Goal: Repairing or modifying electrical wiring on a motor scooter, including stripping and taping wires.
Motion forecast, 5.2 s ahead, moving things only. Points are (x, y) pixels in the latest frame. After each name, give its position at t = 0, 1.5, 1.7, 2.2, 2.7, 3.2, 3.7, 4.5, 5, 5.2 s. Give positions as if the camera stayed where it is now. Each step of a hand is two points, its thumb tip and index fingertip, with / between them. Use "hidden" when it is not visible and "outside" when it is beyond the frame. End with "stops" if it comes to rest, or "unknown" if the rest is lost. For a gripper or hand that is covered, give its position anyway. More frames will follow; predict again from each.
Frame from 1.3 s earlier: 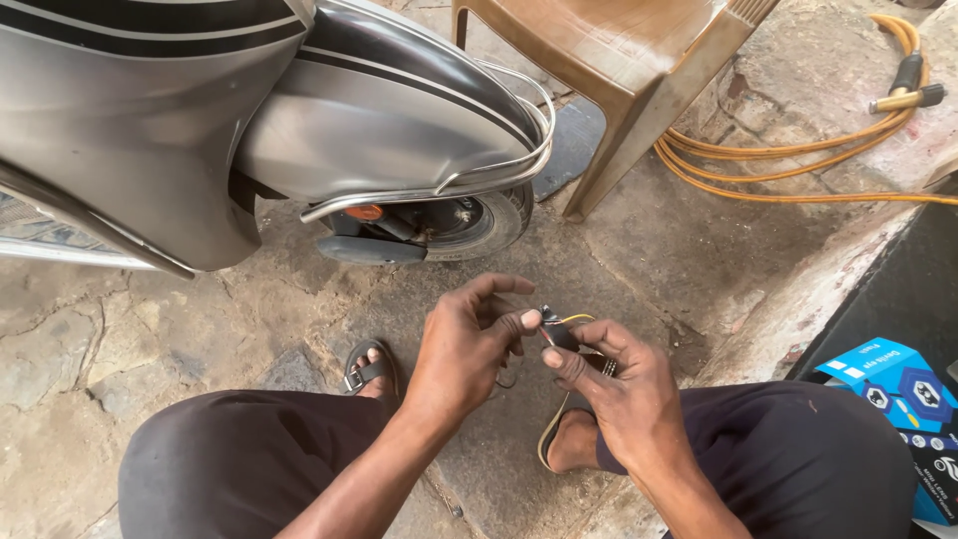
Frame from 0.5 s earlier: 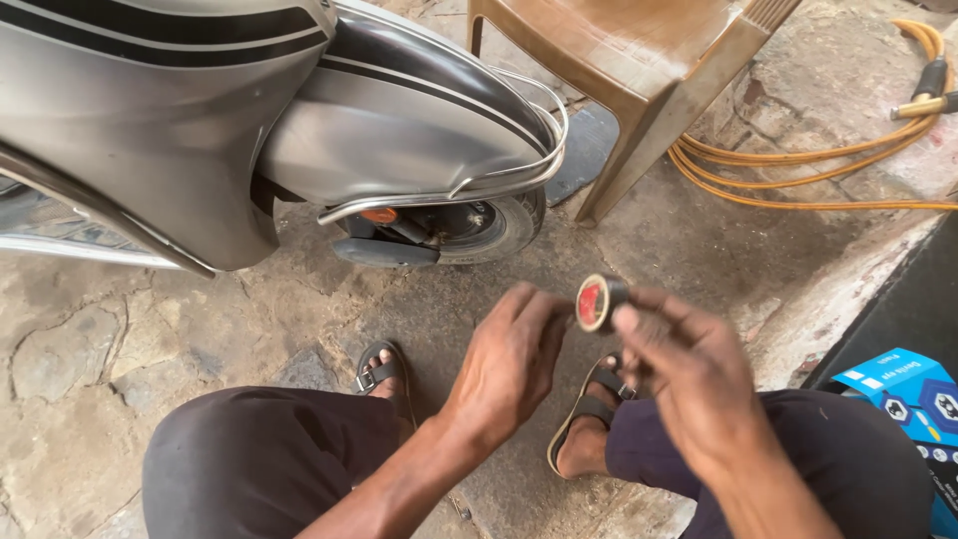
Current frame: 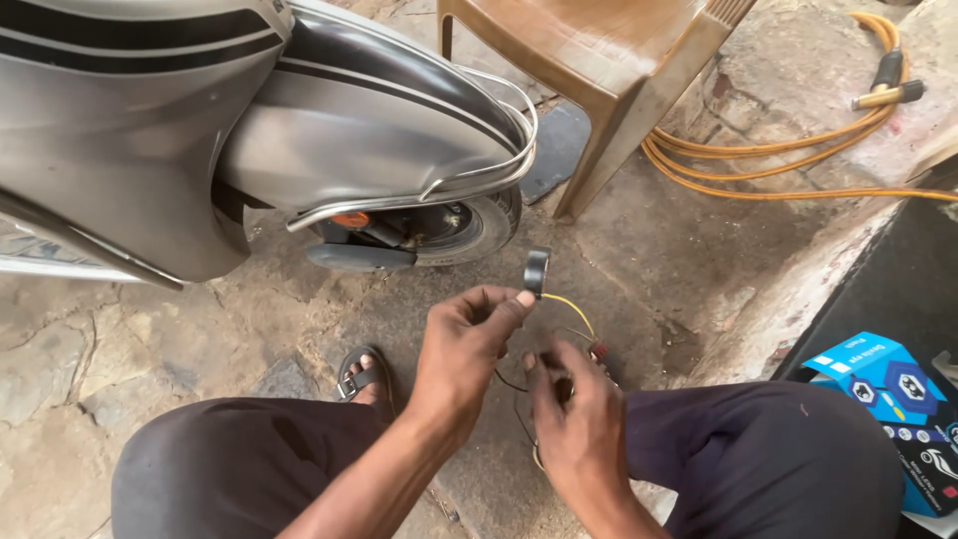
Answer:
black electrical tape roll: (536, 271) (530, 324) (565, 314) (545, 276) (547, 320) (565, 316) (566, 309) (548, 335) (572, 313) (583, 327)
red, black and yellow wire harness with connector: (533, 296) (521, 307) (534, 310) (538, 301) (537, 303) (554, 345) (544, 333) (524, 325) (546, 321) (544, 325)
left hand: (528, 301)/(529, 310) (517, 303)/(509, 310) (530, 307)/(537, 303) (527, 304)/(533, 322) (528, 305)/(531, 292) (560, 354)/(561, 352) (544, 334)/(541, 320) (533, 324)/(538, 307) (531, 329)/(537, 314) (529, 326)/(531, 314)
right hand: (543, 357)/(553, 343) (531, 343)/(522, 330) (568, 345)/(555, 315) (549, 338)/(560, 297) (538, 346)/(546, 325) (568, 315)/(567, 305) (578, 300)/(568, 299) (537, 365)/(540, 314) (570, 325)/(568, 281) (564, 357)/(580, 284)

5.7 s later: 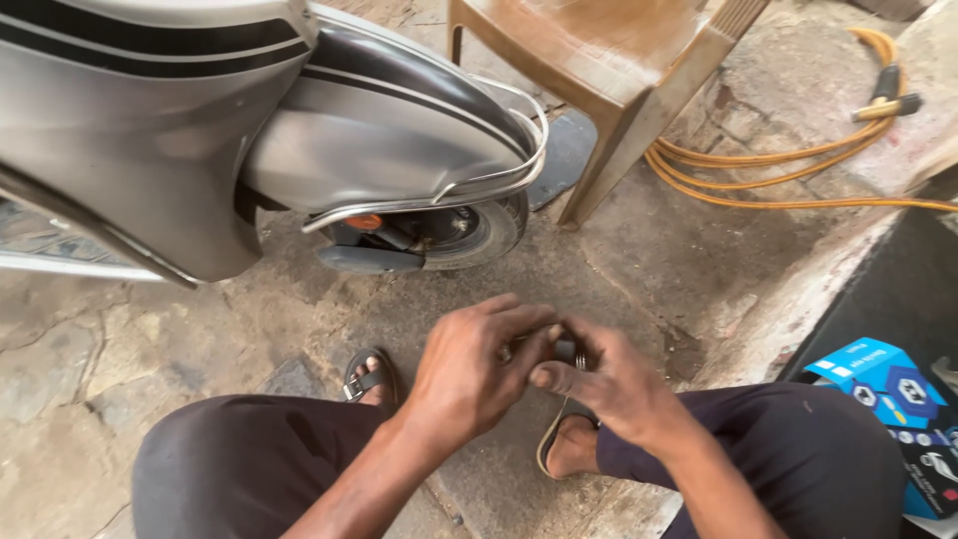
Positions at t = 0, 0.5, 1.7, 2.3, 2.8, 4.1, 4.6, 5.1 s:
red, black and yellow wire harness with connector: (548, 338) (534, 322) (539, 322) (553, 332) (528, 340) (508, 283) (592, 336) (613, 382)
left hand: (546, 337)/(550, 318) (529, 326)/(528, 313) (528, 317)/(522, 321) (543, 331)/(543, 340) (527, 315)/(525, 339) (530, 293)/(530, 301) (585, 352)/(584, 359) (606, 401)/(599, 391)
right hand: (541, 382)/(537, 342) (564, 359)/(563, 366) (543, 360)/(548, 359) (536, 366)/(563, 323) (533, 339)/(547, 349) (881, 387)/(834, 370) (628, 299)/(593, 302) (631, 304)/(630, 270)

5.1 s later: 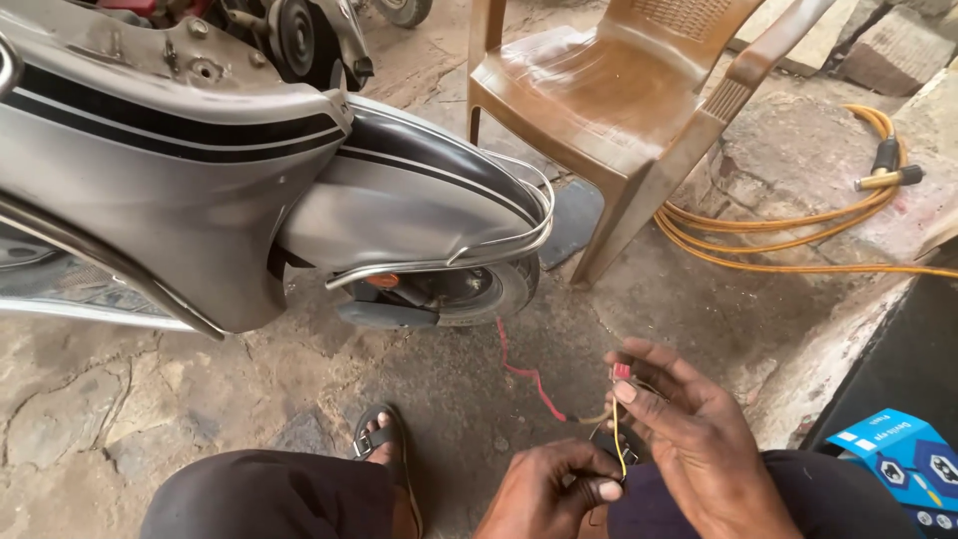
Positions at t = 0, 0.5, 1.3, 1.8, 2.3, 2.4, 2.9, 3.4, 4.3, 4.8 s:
black electrical tape roll: hidden hidden hidden hidden (641, 478) (606, 446) (595, 432) (606, 382) (602, 407) (568, 379)
red, black and yellow wire harness with connector: (620, 467) (619, 408) (594, 414) (565, 393) (589, 402) (604, 418) (594, 413) (597, 431) (573, 400) (571, 410)
left hand: (614, 488)/(607, 476) (614, 416)/(623, 451) (580, 422)/(581, 454) (547, 399)/(557, 424) (567, 419)/(566, 401) (582, 419)/(579, 404) (574, 424)/(575, 403) (585, 445)/(586, 427) (562, 412)/(567, 392) (552, 415)/(560, 442)
right hand: (635, 387)/(633, 352) (662, 365)/(665, 341) (891, 429)/(892, 409) unknown

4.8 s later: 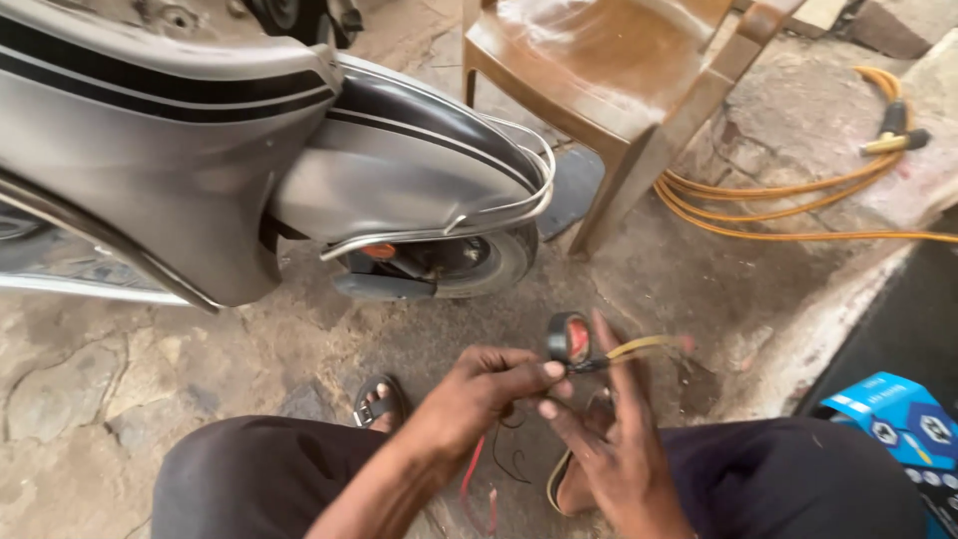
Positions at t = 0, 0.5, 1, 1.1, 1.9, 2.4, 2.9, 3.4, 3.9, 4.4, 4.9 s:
black electrical tape roll: (569, 338) (571, 391) (573, 467) (584, 456) (651, 377) (684, 339) (743, 316) (555, 389) (539, 386) (539, 379) (527, 375)
red, black and yellow wire harness with connector: (572, 368) (567, 366) (560, 359) (531, 343) (589, 383) (598, 348) (638, 332) (535, 345) (554, 361) (548, 356) (540, 348)
left hand: (553, 374)/(560, 400) (552, 363)/(553, 342) (547, 355)/(532, 367) (531, 342)/(512, 365) (581, 393)/(590, 405) (569, 376)/(586, 406) (551, 385)/(555, 419) (519, 340)/(515, 350) (531, 361)/(531, 335) (531, 356)/(529, 331) (504, 342)/(505, 343)
right hand: (546, 406)/(595, 319) (558, 405)/(570, 401) (572, 447)/(561, 428) (588, 434)/(568, 420) (592, 363)/(589, 379) (667, 280)/(657, 300) (734, 252)/(727, 275) (535, 404)/(535, 362) (536, 389)/(527, 363) (538, 387)/(530, 373) (529, 397)/(525, 394)

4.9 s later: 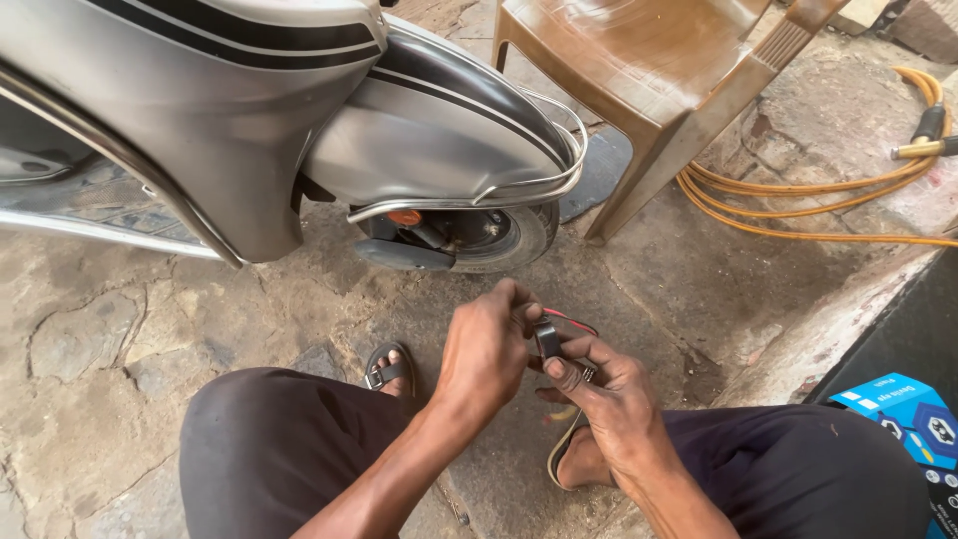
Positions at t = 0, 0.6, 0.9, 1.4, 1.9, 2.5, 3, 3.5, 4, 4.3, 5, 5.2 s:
black electrical tape roll: (546, 343) (551, 338) (552, 344) (542, 340) (585, 312) (544, 337) (555, 287) (565, 352) (572, 374) (577, 389) (689, 296) (698, 292)
red, black and yellow wire harness with connector: (561, 317) (567, 312) (563, 327) (559, 316) (571, 347) (564, 322) (578, 314) (604, 336) (587, 334) (562, 315) (644, 301) (658, 299)
left hand: (526, 308)/(527, 310) (533, 308)/(536, 308) (547, 327)/(548, 309) (513, 308)/(524, 314) (579, 351)/(572, 348) (531, 316)/(526, 321) (550, 316)/(552, 333) (538, 330)/(539, 324) (537, 323)/(527, 326) (541, 327)/(542, 333) (557, 368)/(569, 382) (564, 388)/(573, 407)
right hand: (547, 364)/(542, 361) (551, 357)/(546, 354) (549, 361)/(541, 354) (554, 359)/(543, 356) (595, 302)/(590, 313) (553, 352)/(547, 339) (576, 360)/(583, 344) (546, 359)/(550, 328) (556, 410)/(544, 405) (576, 334)/(550, 358) (681, 235)/(672, 272) (695, 231)/(682, 265)

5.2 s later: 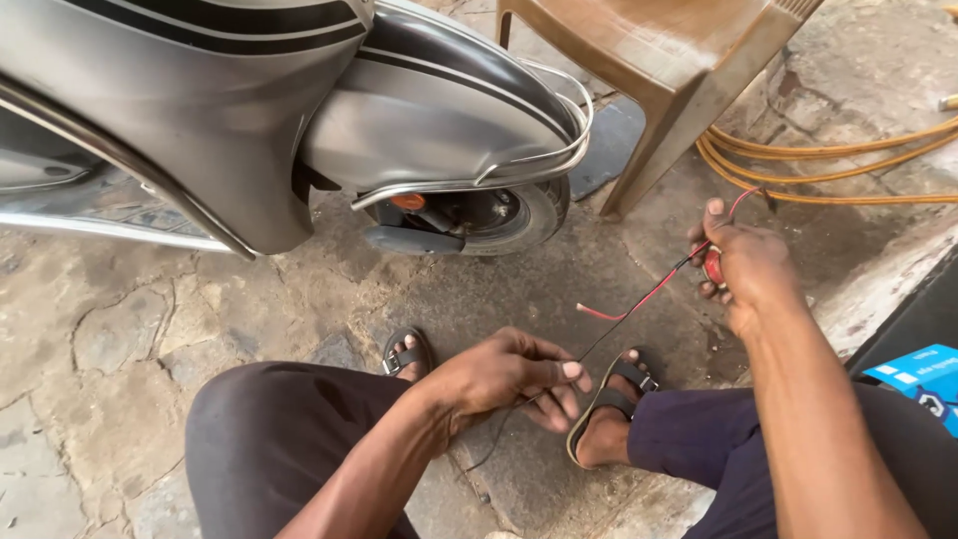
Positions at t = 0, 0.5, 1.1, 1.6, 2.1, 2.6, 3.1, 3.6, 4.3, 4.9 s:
black electrical tape roll: (714, 266) (668, 304) hidden hidden hidden hidden hidden hidden hidden hidden
red, black and yellow wire harness with connector: (671, 274) (637, 298) (671, 312) (469, 247) outside outside outside outside outside hidden
left hand: (572, 367)/(582, 387) (571, 302)/(573, 277) (571, 371)/(570, 357) (407, 103)/(458, 100) outside outside unknown
right hand: (710, 202)/(697, 239) (648, 256)/(640, 288) (672, 264)/(653, 271) (704, 338)/(693, 304) unknown

